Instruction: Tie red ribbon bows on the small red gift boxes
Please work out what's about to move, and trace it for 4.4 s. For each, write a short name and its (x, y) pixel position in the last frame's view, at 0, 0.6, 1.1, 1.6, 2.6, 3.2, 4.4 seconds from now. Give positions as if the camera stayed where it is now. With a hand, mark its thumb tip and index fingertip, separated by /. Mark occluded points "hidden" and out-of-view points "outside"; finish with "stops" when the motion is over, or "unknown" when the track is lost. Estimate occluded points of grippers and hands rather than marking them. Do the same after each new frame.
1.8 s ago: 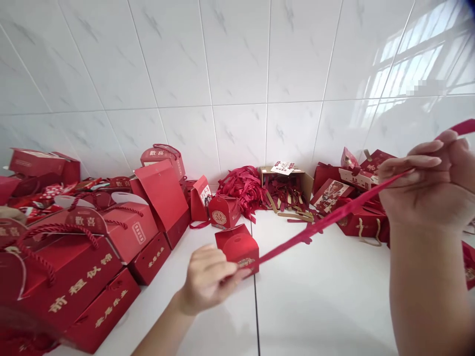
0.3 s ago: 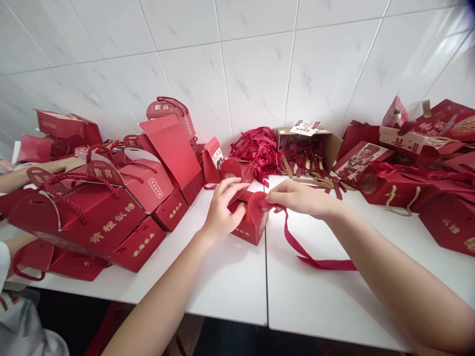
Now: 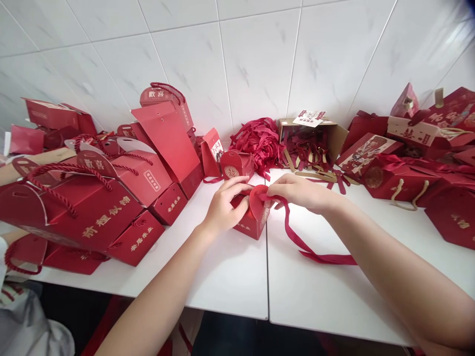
small red gift box: (251, 212) (255, 209) (251, 212) (262, 210) (268, 214) (269, 222) (265, 269)
red satin ribbon: (298, 241) (297, 224) (287, 215) (306, 222) (308, 224) (298, 235) (265, 227)
left hand: (248, 197)/(256, 191) (247, 190)/(251, 190) (238, 189)/(239, 185) (239, 184)/(244, 184) (243, 197)/(236, 200) (263, 201)/(254, 198) (227, 255)/(231, 238)
right hand: (263, 193)/(279, 203) (257, 185)/(260, 190) (317, 131)/(311, 151) (256, 189)/(273, 198) (261, 179)/(268, 189) (275, 207)/(300, 206) (298, 258)/(292, 251)

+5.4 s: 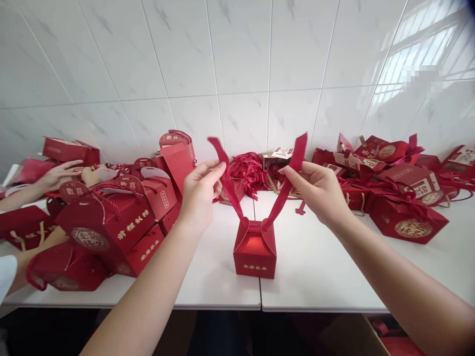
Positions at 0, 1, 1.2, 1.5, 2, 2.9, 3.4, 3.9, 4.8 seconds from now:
small red gift box: (255, 249) (255, 249) (255, 249) (255, 249) (255, 249) (257, 246) (266, 253) (269, 271) (270, 276)
red satin ribbon: (255, 227) (256, 224) (254, 226) (253, 225) (253, 196) (256, 233) (263, 231) (266, 238) (265, 252)
left hand: (227, 166)/(223, 167) (252, 164)/(244, 175) (259, 174)/(252, 183) (242, 184)/(242, 181) (218, 182)/(218, 185) (239, 229)/(235, 240) (248, 233)/(258, 233) (257, 245)/(266, 256) (259, 251)/(266, 259)
right hand: (284, 171)/(280, 175) (263, 170)/(265, 171) (255, 181)/(253, 182) (264, 184)/(253, 186) (295, 191)/(285, 190) (276, 232)/(275, 228) (283, 223)/(285, 235) (262, 242)/(268, 249) (275, 255)/(278, 260)

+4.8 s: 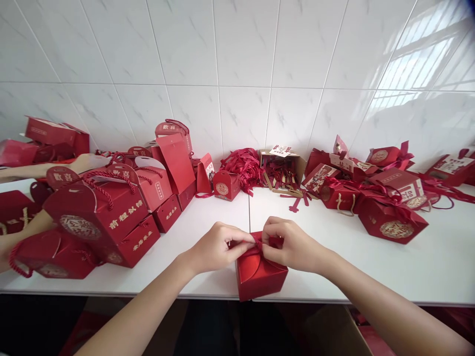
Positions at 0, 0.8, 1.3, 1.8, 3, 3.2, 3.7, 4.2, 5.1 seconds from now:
small red gift box: (261, 269) (259, 268) (253, 264) (254, 264) (250, 267) (250, 267) (254, 263) (344, 139) (358, 158)
red satin ribbon: (258, 246) (258, 247) (256, 243) (258, 248) (247, 237) (249, 237) (257, 242) (346, 119) hidden
left hand: (252, 244)/(259, 253) (252, 241)/(247, 249) (251, 232)/(233, 238) (247, 233)/(230, 242) (241, 239)/(235, 247) (238, 237)/(232, 245) (218, 241)/(216, 239) (220, 245)/(219, 245) (185, 174)/(170, 161)
right hand: (267, 249)/(270, 254) (274, 251)/(277, 259) (280, 263)/(289, 273) (283, 275)/(288, 284) (256, 246)/(250, 250) (256, 247)/(251, 252) (269, 292)/(275, 221) (364, 131)/(411, 99) (244, 218)/(243, 204)

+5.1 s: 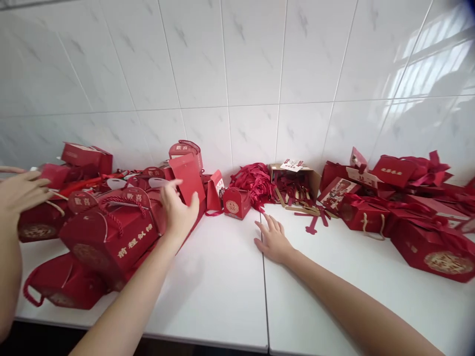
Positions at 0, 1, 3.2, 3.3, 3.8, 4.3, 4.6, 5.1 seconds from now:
tall red folded paper gift bag: (188, 180) (261, 175) hidden (234, 172) (246, 157) (258, 159) (256, 161) (256, 166)
wedding couple card: (291, 164) (291, 164) hidden hidden hidden (254, 190) (255, 195) (265, 193)
left hand: (197, 195)/(183, 182) (248, 152)/(250, 148) unknown
right hand: (257, 239)/(256, 223) (270, 151)/(272, 141) (265, 155)/(261, 157) (263, 154)/(255, 154) (254, 162)/(252, 147) (275, 163)/(264, 155) (276, 175)/(268, 154) (283, 168)/(266, 161)

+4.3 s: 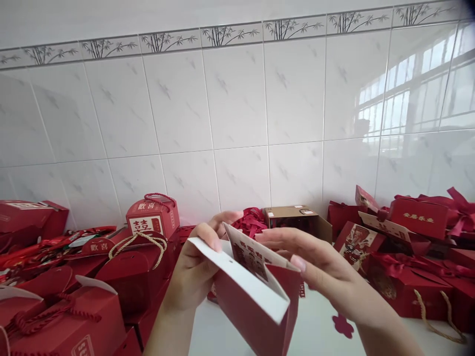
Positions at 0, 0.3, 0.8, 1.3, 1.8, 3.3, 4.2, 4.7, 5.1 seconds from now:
tall red folded paper gift bag: (255, 297) (252, 304) (254, 307) (251, 304) (247, 277) (256, 303) (259, 291) (264, 296) (267, 292)
wedding couple card: (252, 257) (254, 266) (265, 261) (314, 206) (307, 206) (259, 260) (244, 240) (255, 241) (258, 237)
left hand: (219, 252)/(217, 257) (218, 260)/(216, 262) (236, 257)/(235, 265) (240, 243)/(237, 248) (241, 230)/(226, 212) (248, 241)/(238, 222) (236, 239)/(233, 224) (244, 243)/(241, 232) (246, 240)/(243, 227)
right hand: (287, 261)/(264, 240) (291, 283)/(272, 248) (300, 265)/(270, 264) (342, 217)/(355, 197) (329, 209)/(332, 205) (291, 234)/(281, 223) (272, 248)/(279, 215) (274, 241)/(280, 210) (278, 240)/(287, 207)

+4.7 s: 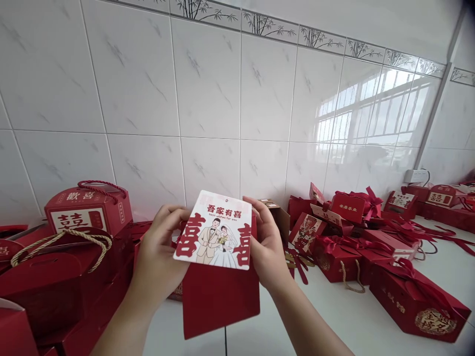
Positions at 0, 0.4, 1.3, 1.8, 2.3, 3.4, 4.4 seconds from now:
tall red folded paper gift bag: (220, 283) (224, 279) (218, 297) (208, 316) (182, 355) (190, 304) (190, 299)
wedding couple card: (217, 231) (220, 228) (220, 238) (214, 239) (190, 255) (225, 240) outside
left hand: (205, 233)/(202, 223) (208, 230)/(205, 218) (220, 237)/(205, 213) (207, 241)/(199, 224) (185, 232)/(183, 215) (200, 238)/(186, 223) (190, 224)/(184, 227)
right hand: (235, 229)/(243, 201) (239, 228)/(250, 198) (259, 217)/(250, 200) (247, 231)/(247, 202) (235, 267)/(241, 209) (241, 243)/(242, 214) (237, 286)/(234, 292)

